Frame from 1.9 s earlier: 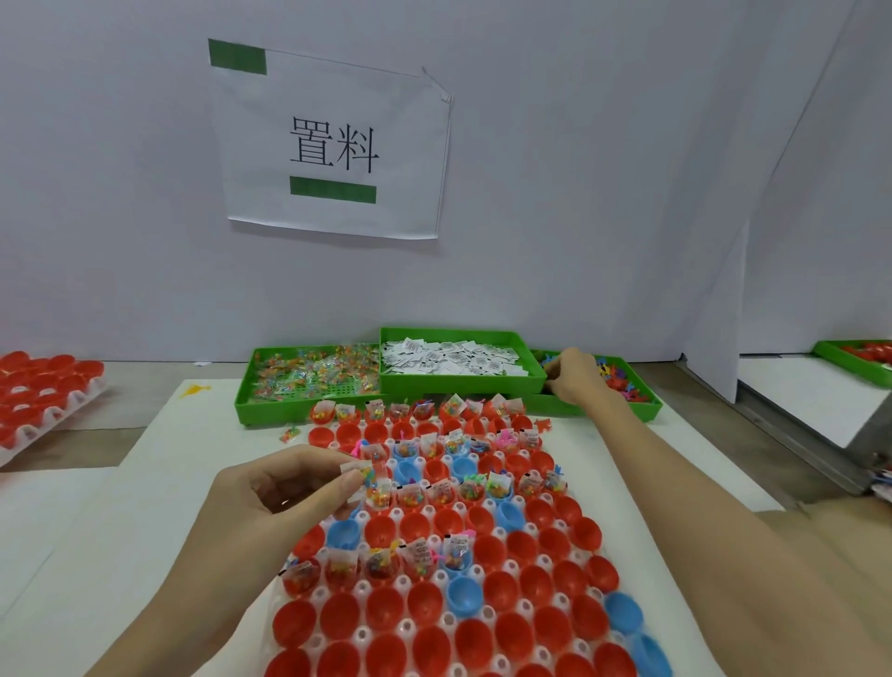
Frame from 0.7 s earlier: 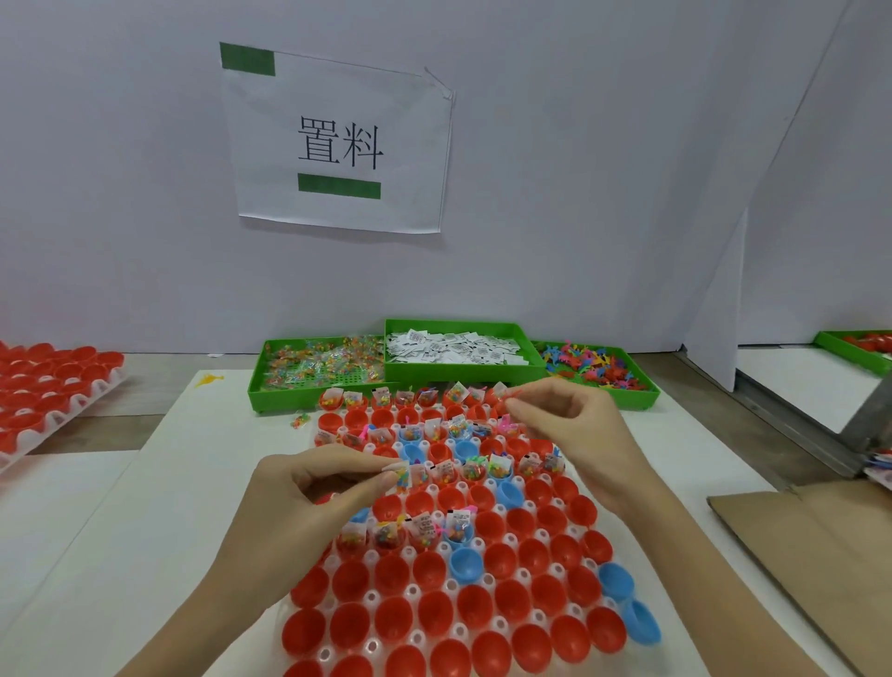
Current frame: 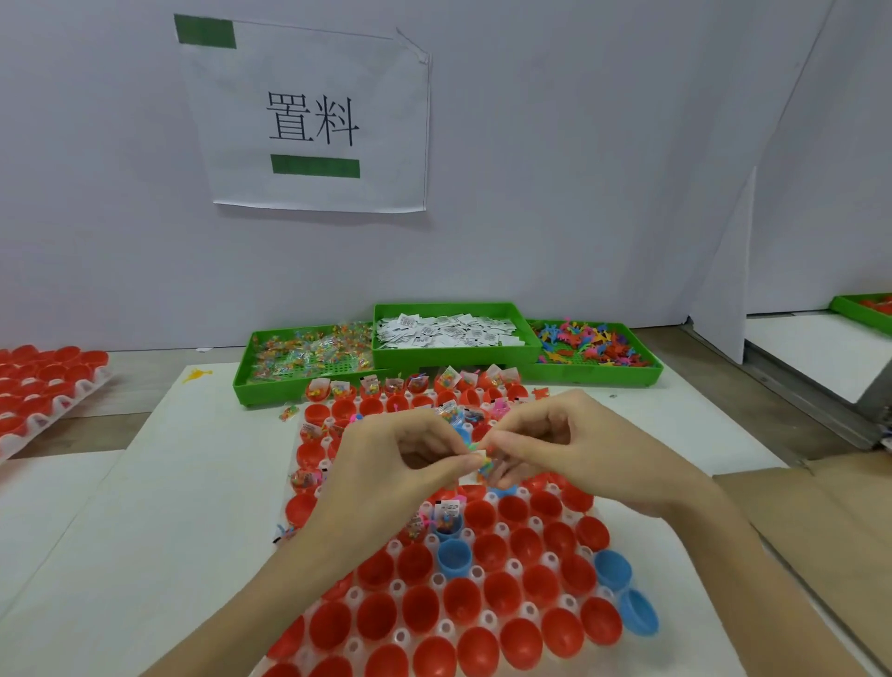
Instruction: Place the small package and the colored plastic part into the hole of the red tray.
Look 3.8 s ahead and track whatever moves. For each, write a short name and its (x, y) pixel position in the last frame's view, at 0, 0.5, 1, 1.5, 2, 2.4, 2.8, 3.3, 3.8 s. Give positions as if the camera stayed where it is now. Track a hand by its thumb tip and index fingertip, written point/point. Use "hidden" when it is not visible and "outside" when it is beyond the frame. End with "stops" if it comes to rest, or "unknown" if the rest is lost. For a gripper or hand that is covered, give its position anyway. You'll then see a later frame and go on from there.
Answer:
small clear package with white slip: (481, 462) (482, 505) (479, 517) stops
small clear package of orange pieces: (316, 392) (316, 392) (316, 392) (316, 392) (316, 392) (316, 392) (316, 392) (291, 410) (290, 418)
left hand: (484, 459)/(468, 458) (500, 494)/(485, 488) (484, 506)/(484, 503) (481, 498)/(486, 495) (476, 492)/(480, 494) (466, 480)/(472, 484) (476, 488)/(482, 489) (312, 352)/(311, 356) (301, 329)/(301, 336)
right hand: (490, 443)/(477, 450) (489, 505)/(481, 486) (486, 514)/(490, 495) (489, 499)/(482, 499) (476, 496)/(480, 505) (487, 495)/(482, 494) (479, 477)/(478, 488) (481, 436)/(476, 460) (494, 425)/(496, 454)

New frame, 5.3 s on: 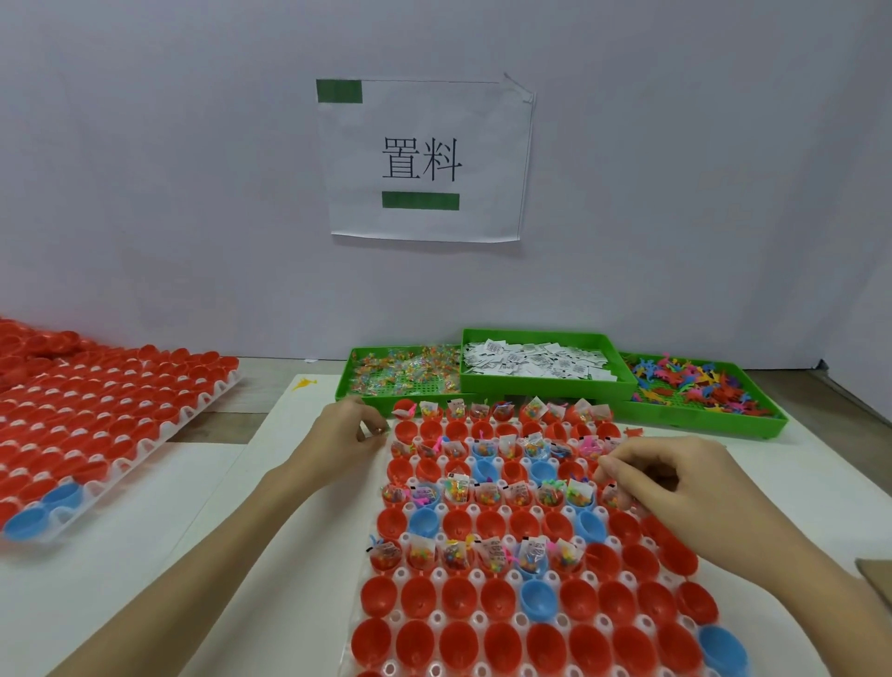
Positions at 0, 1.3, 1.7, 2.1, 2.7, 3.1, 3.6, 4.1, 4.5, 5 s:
white paper slip: (371, 427) (403, 399) (411, 402) (407, 401) hidden hidden hidden hidden hidden hidden
left hand: (379, 434)/(384, 427) (402, 404)/(407, 393) (406, 404)/(410, 398) (409, 410)/(410, 404) (409, 407)/(410, 402) (402, 397)/(401, 396) (401, 409)/(406, 403) (393, 415)/(405, 405) (402, 412)/(406, 406) (404, 412)/(404, 406)
right hand: (603, 459)/(604, 491) (608, 463)/(603, 486) (608, 462)/(603, 485) (567, 449)/(550, 441) (414, 417)/(413, 405) (404, 434)/(406, 429) (406, 435)/(405, 431) (404, 434)/(403, 429) (416, 404)/(406, 395) (410, 398)/(411, 397)

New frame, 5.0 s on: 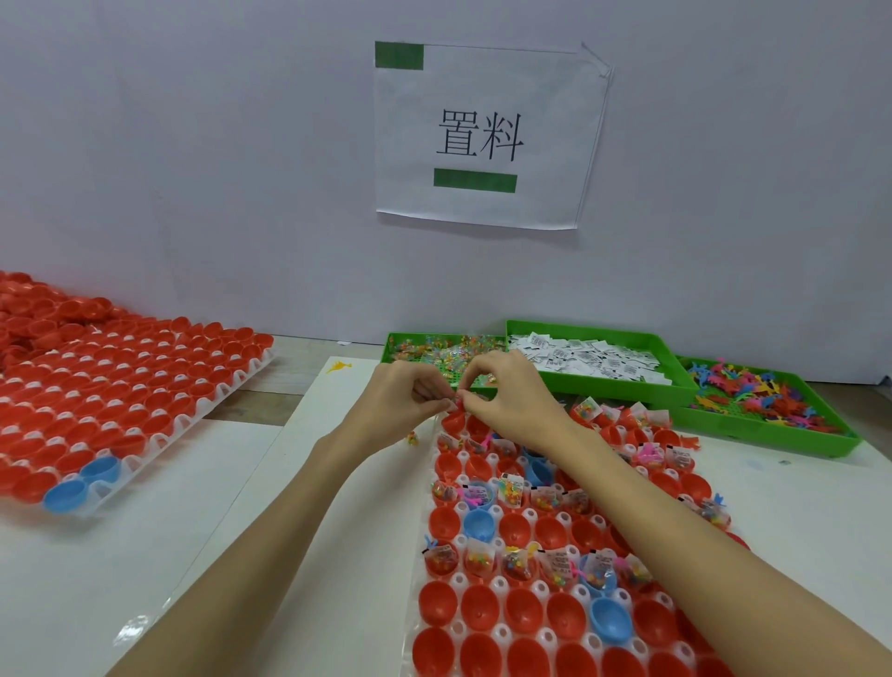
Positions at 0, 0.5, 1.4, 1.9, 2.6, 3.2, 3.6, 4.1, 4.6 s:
bright pink plastic part: hidden (459, 398) (463, 397) (460, 389) (470, 385) (474, 375) (475, 378) (460, 396) hidden
right hand: (459, 390)/(459, 390) (460, 390)/(460, 389) (467, 392)/(471, 390) (472, 385)/(473, 380) (473, 374)/(480, 371) (482, 365)/(484, 363) (486, 369)/(486, 370) (462, 385)/(466, 382) (464, 374)/(464, 381)

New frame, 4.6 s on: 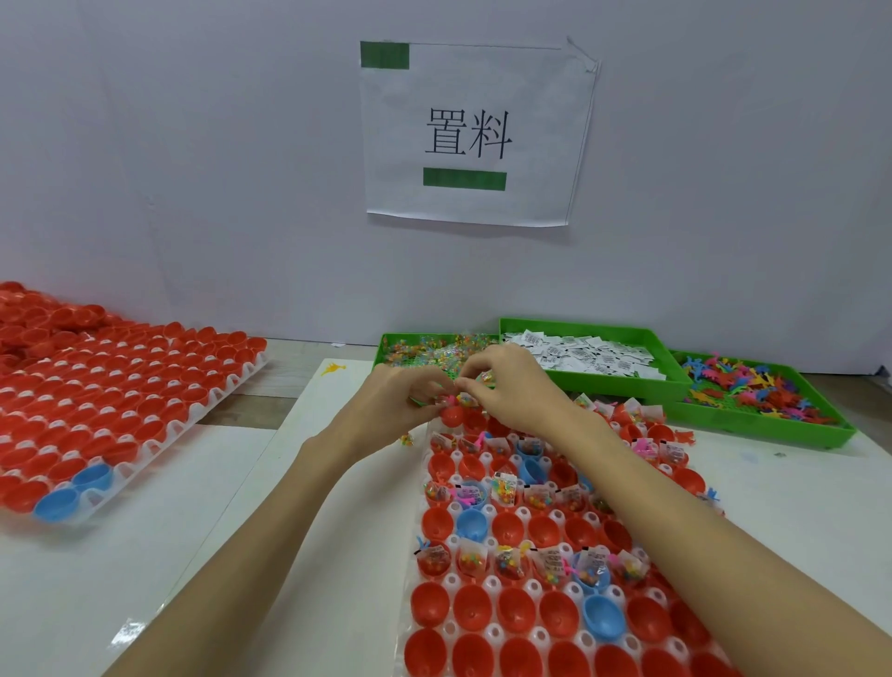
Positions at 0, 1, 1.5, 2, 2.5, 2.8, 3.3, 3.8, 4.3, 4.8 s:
small clear package of yellow pieces: hidden hidden hidden hidden hidden (423, 358) (437, 352) (448, 425) (443, 434) (462, 439)
left hand: (446, 407)/(456, 390) (447, 404)/(451, 389) (439, 398)/(446, 381) (442, 388)/(444, 378) (415, 354)/(415, 347) (425, 371)/(424, 355) (429, 356)/(432, 351) (444, 434)/(448, 412) (432, 437)/(441, 421) (446, 443)/(451, 429)
right hand: (456, 374)/(457, 381) (445, 418)/(440, 416) (491, 377)/(486, 384) (532, 296)/(516, 314) (752, 359)/(706, 386) (721, 386)/(686, 414) (697, 402)/(675, 403) (573, 353)/(573, 350) (569, 358)/(572, 360) (586, 342)/(583, 338)

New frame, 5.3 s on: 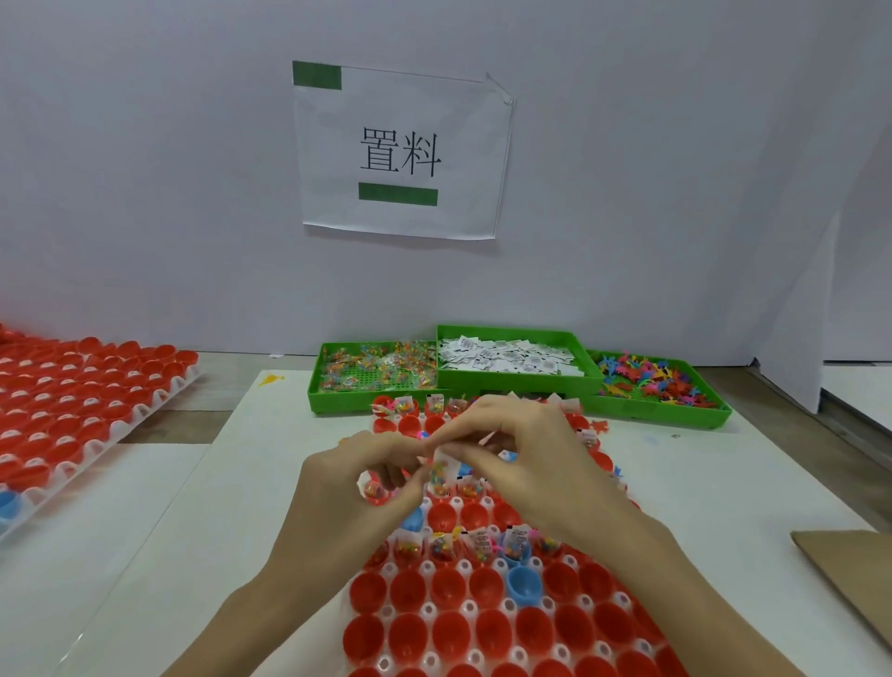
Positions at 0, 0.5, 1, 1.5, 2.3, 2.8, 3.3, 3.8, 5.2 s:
small clear package of yellow pieces: (433, 466) (442, 463) (419, 457) (416, 455) (429, 473) (459, 479) (557, 456) (589, 498) (585, 541)
white paper slip: (440, 455) (439, 459) (415, 456) (411, 454) (426, 472) (457, 480) (550, 455) (588, 494) (585, 537)
small blue plastic part: hidden hidden hidden hidden (614, 365) (527, 440) (560, 447) (601, 485) hidden
left hand: (421, 478)/(433, 451) (445, 480)/(445, 443) (426, 468)/(421, 451) (417, 472)/(417, 452) (434, 485)/(433, 476) (455, 497)/(455, 474) (564, 468)/(556, 451) (588, 512)/(585, 479) (577, 536)/(581, 529)
right hand: (447, 446)/(428, 438) (444, 457)/(433, 410) (618, 344)/(606, 338) (605, 376)/(614, 369) (624, 371)/(631, 371) (541, 435)/(535, 428) (572, 443)/(561, 438) (594, 498)/(585, 482) (588, 539)/(579, 524)

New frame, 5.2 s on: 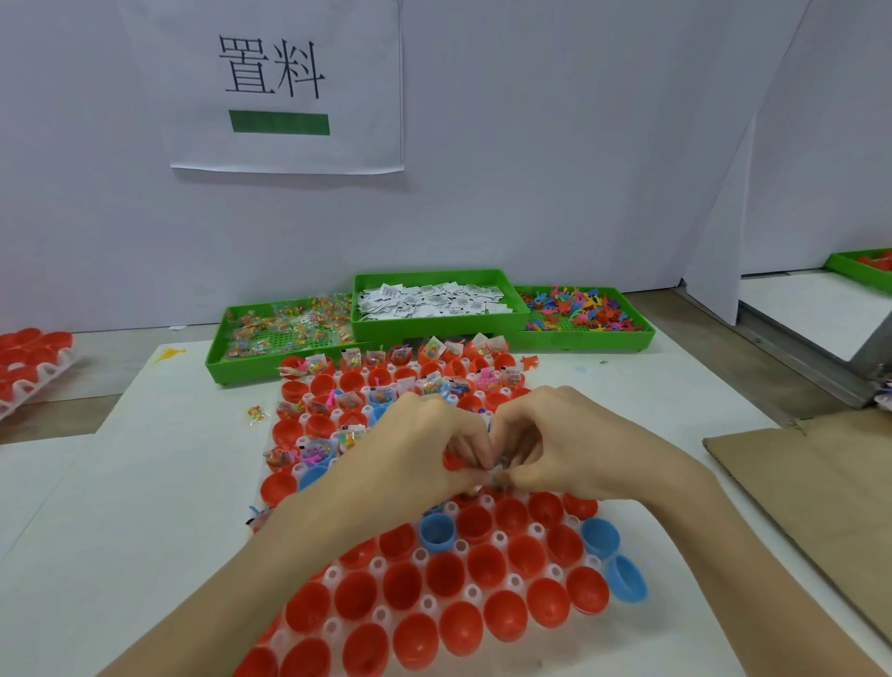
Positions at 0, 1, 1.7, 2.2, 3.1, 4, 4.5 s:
small clear package: hidden hidden hidden (275, 338) (279, 387) (263, 387) (264, 392)
white paper slip: hidden hidden hidden hidden hidden (426, 310) (421, 291)
left hand: (490, 475)/(493, 467) (472, 438)/(494, 447) (263, 336)/(260, 335) (282, 347)/(273, 342) (270, 393)/(280, 376) (262, 402)/(256, 374) (270, 401)/(254, 381)
right hand: (504, 476)/(492, 463) (507, 440)/(490, 449) (490, 383)/(474, 399) (506, 372)/(489, 384) (514, 363)/(497, 372) (426, 316)/(426, 314) (419, 286)/(429, 291)

